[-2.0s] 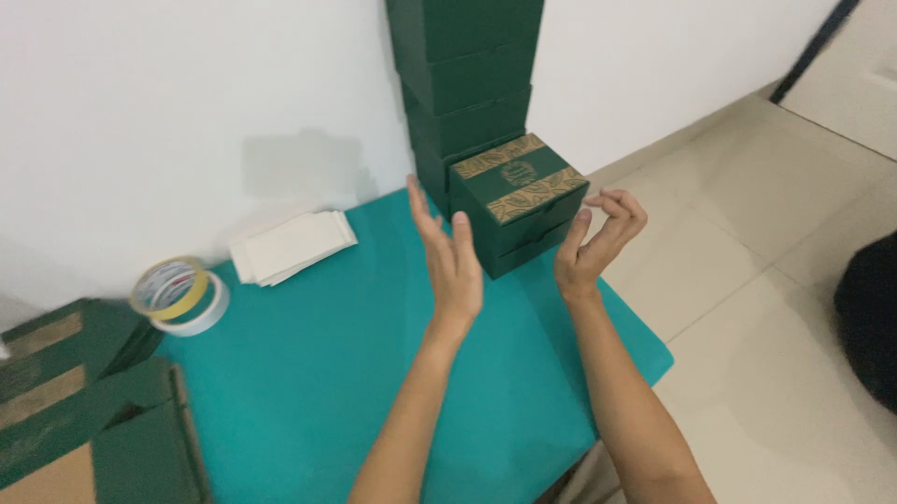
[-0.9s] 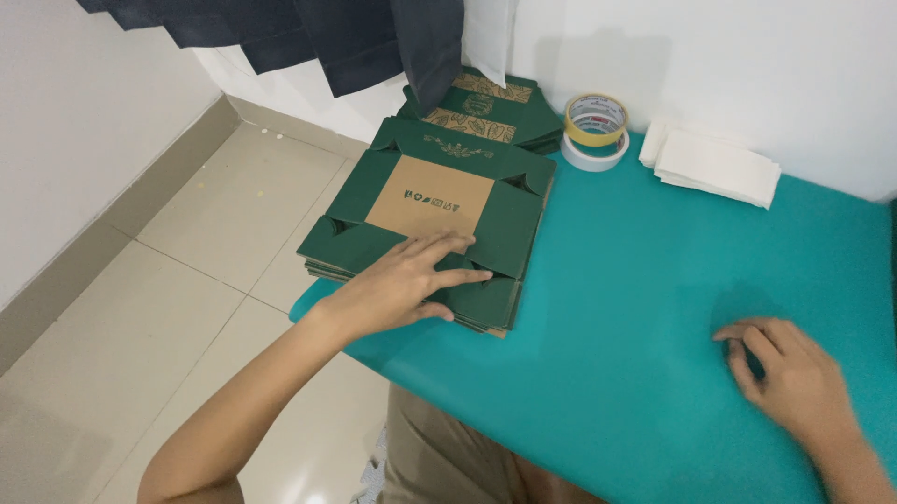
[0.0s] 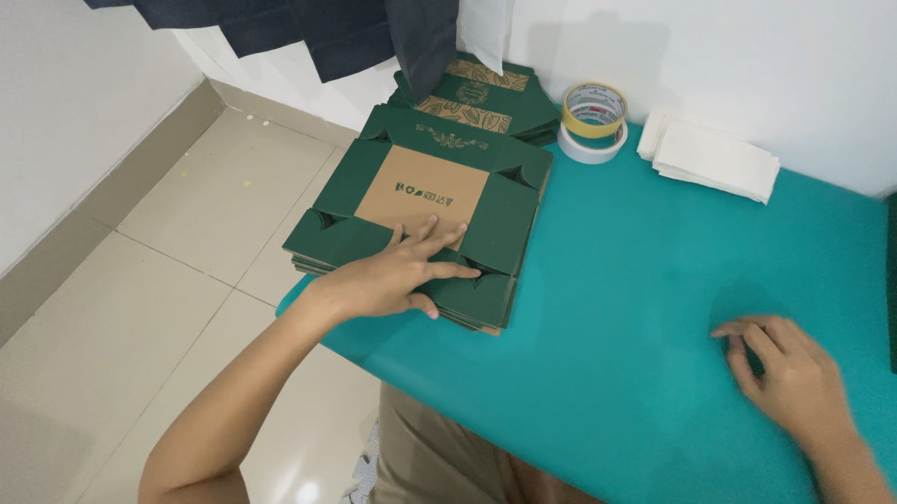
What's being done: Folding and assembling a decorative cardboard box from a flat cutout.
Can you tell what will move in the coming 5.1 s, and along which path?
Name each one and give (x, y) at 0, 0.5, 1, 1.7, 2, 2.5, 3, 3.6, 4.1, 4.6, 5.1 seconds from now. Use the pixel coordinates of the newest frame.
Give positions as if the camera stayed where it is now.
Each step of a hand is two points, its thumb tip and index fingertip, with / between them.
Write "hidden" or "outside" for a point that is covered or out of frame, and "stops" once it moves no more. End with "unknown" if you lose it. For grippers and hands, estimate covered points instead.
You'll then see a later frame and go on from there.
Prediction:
green and brown cardboard box cutout: (435, 167) (437, 167) (447, 161) (460, 188) (498, 205) (815, 405) (663, 339) (654, 330) (669, 325) (672, 323) (668, 309)
left hand: (429, 313)/(477, 273) (401, 280)/(448, 231) (405, 241)/(445, 214) (444, 294)/(467, 266) (500, 354)/(521, 312) (669, 478)/(699, 407) (599, 432)/(586, 407) (597, 466)/(623, 474) outside/(636, 414) (595, 455)/(607, 391) (628, 366)/(618, 356)
right hand: (728, 348)/(725, 337) (728, 345)/(724, 336) (489, 376)/(462, 325) (493, 222)/(493, 222) (574, 233)/(574, 222) (784, 302)/(796, 259) (793, 310)/(806, 284) (755, 317)/(762, 296) (656, 489)/(665, 403) (688, 500)/(693, 439) (725, 407)/(708, 414)

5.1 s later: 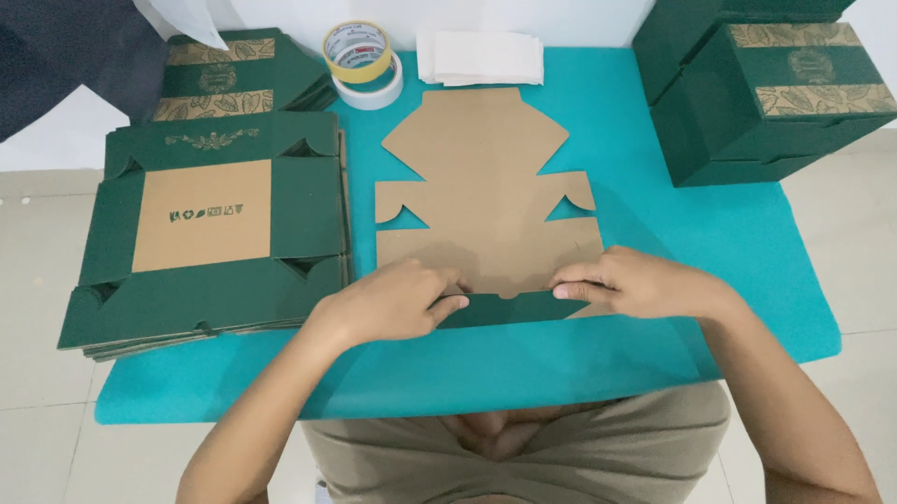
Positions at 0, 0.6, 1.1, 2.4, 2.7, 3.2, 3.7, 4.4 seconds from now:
green and brown cardboard box cutout: (484, 224) (482, 220) (483, 213) (486, 211) (488, 210) (491, 220) (489, 212) (490, 205)
left hand: (466, 295)/(463, 286) (455, 304)/(444, 252) (493, 368)/(482, 307) (478, 369)/(460, 310) (475, 344)/(451, 305) (463, 337)/(462, 282) (444, 274)/(466, 249) (455, 191)/(443, 178)
right hand: (559, 287)/(553, 298) (532, 279)/(524, 263) (508, 366)/(502, 313) (554, 351)/(545, 310) (545, 338)/(550, 318) (534, 334)/(532, 283) (585, 279)/(588, 276) (539, 199)/(535, 179)

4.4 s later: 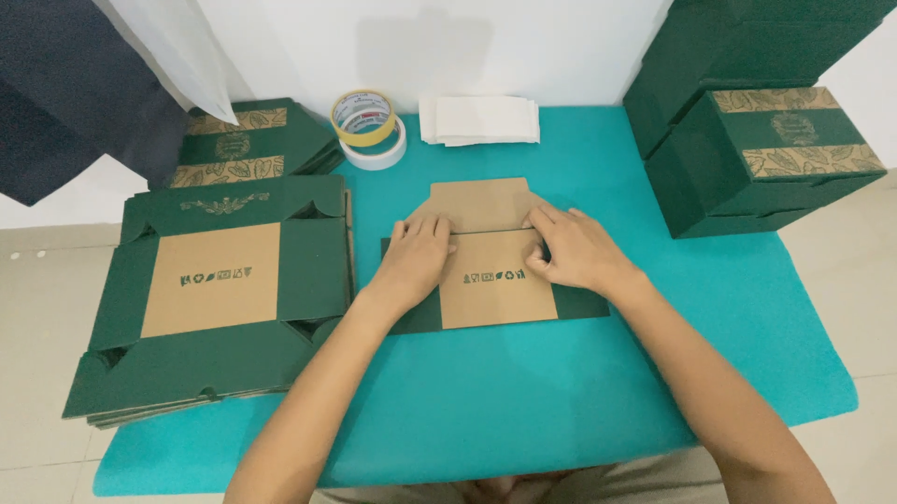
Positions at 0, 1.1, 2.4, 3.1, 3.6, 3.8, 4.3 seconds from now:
left hand: (456, 248)/(444, 235) (467, 354)/(469, 310) (472, 364)/(466, 314) (488, 339)/(487, 290) (485, 276)/(470, 240) (492, 273)/(478, 230) (505, 286)/(492, 232)
right hand: (538, 254)/(534, 234) (525, 345)/(516, 301) (543, 351)/(536, 312) (527, 278)/(521, 239) (520, 324)/(533, 282) (501, 329)/(522, 287) (577, 228)/(578, 209)

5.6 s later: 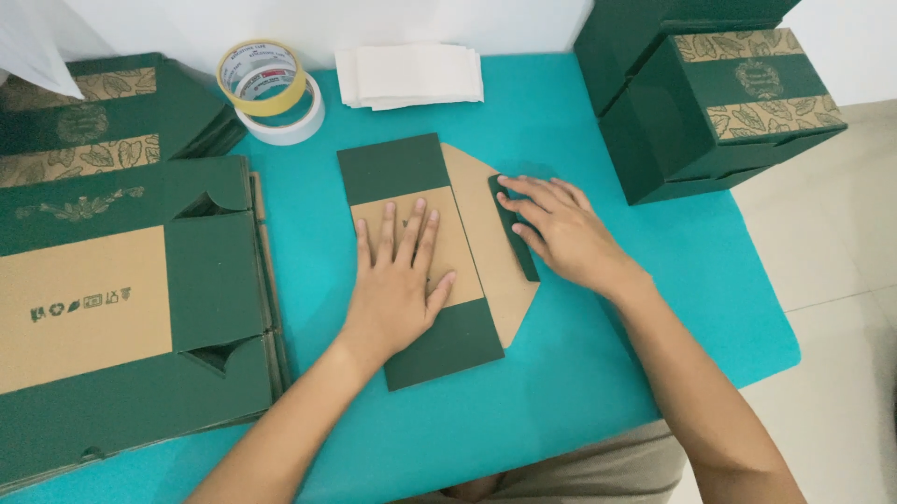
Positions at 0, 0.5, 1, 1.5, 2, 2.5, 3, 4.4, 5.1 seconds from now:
green and brown cardboard box cutout: (442, 256) (440, 257) (438, 259) (439, 261) (440, 261) (440, 260) (444, 255) (420, 257) (420, 246)
left hand: (453, 276)/(435, 214) (454, 276)/(436, 214) (454, 280)/(437, 218) (454, 279)/(436, 218) (454, 278)/(437, 218) (498, 294)/(434, 217) (483, 277)/(435, 213) (414, 283)/(443, 239) (479, 305)/(467, 274)
right hand: (514, 226)/(503, 210) (517, 230)/(514, 209) (523, 244)/(519, 225) (533, 279)/(528, 263) (546, 293)/(532, 283) (530, 310)/(535, 298) (523, 230)/(528, 207) (559, 242)/(532, 233) (554, 296)/(544, 263)

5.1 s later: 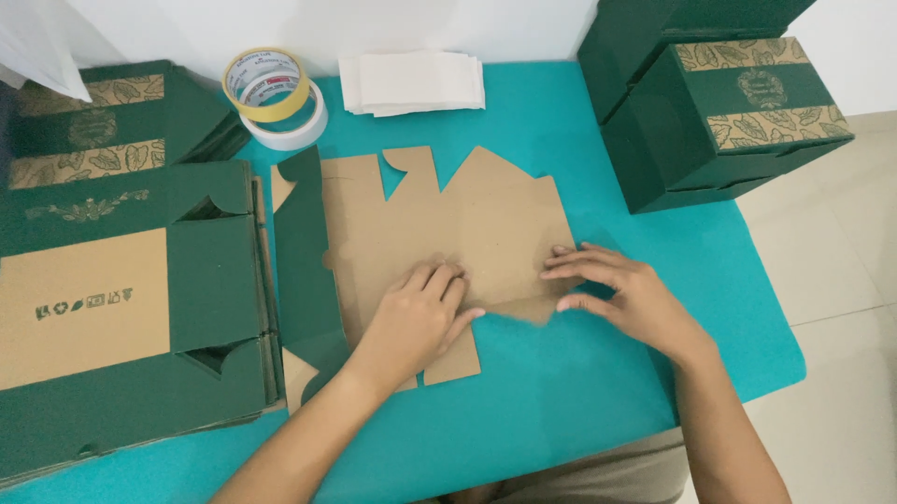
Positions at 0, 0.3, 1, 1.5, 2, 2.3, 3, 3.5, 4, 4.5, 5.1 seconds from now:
green and brown cardboard box cutout: (418, 255) (419, 256) (416, 259) (416, 262) (417, 262) (417, 263) (414, 271) (444, 265) (434, 261) (433, 258) (430, 255)
left hand: (476, 315)/(465, 283) (473, 303)/(462, 277) (464, 309)/(467, 286) (463, 311)/(470, 288) (462, 309)/(470, 286) (462, 308)/(469, 285) (364, 267)/(348, 227) (327, 275)/(358, 220) (306, 302)/(338, 244) (454, 373)/(447, 322) (452, 367)/(447, 314)
right hand: (551, 308)/(541, 273) (548, 282)/(550, 256) (558, 318)/(549, 301) (533, 334)/(526, 296) (518, 339)/(513, 299) (504, 345)/(494, 299) (491, 348)/(468, 311) (540, 308)/(507, 296) (527, 317)/(514, 293) (506, 373)/(508, 290) (500, 289)/(517, 257)

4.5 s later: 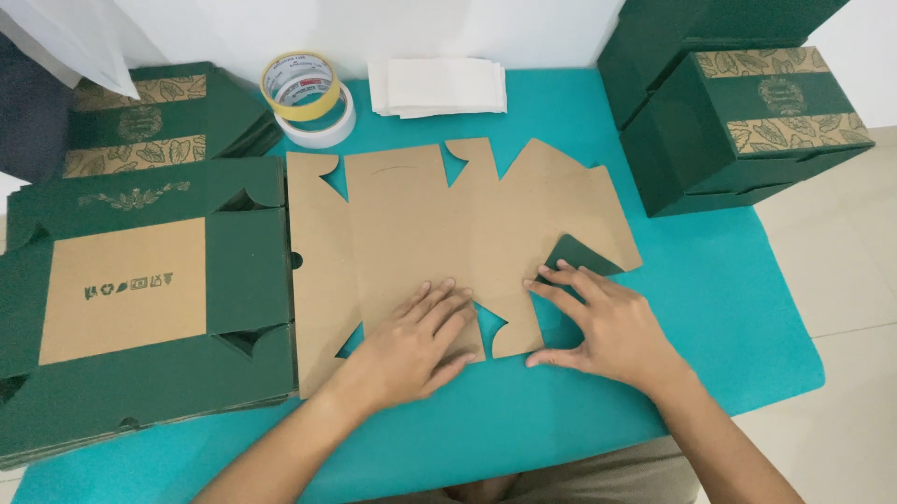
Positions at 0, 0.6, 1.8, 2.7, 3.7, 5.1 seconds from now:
green and brown cardboard box cutout: (455, 252) (452, 250) (449, 248) (447, 245) (447, 231) (442, 231)
left hand: (473, 364)/(467, 314) (471, 358)/(466, 307) (469, 357)/(462, 297) (442, 371)/(434, 300) (400, 291)/(395, 261) (337, 300)/(375, 273)
right hand: (523, 366)/(527, 286) (518, 285)/(537, 254) (503, 333)/(497, 298) (497, 332)/(477, 294) (476, 334)/(465, 309) (415, 349)/(390, 317)

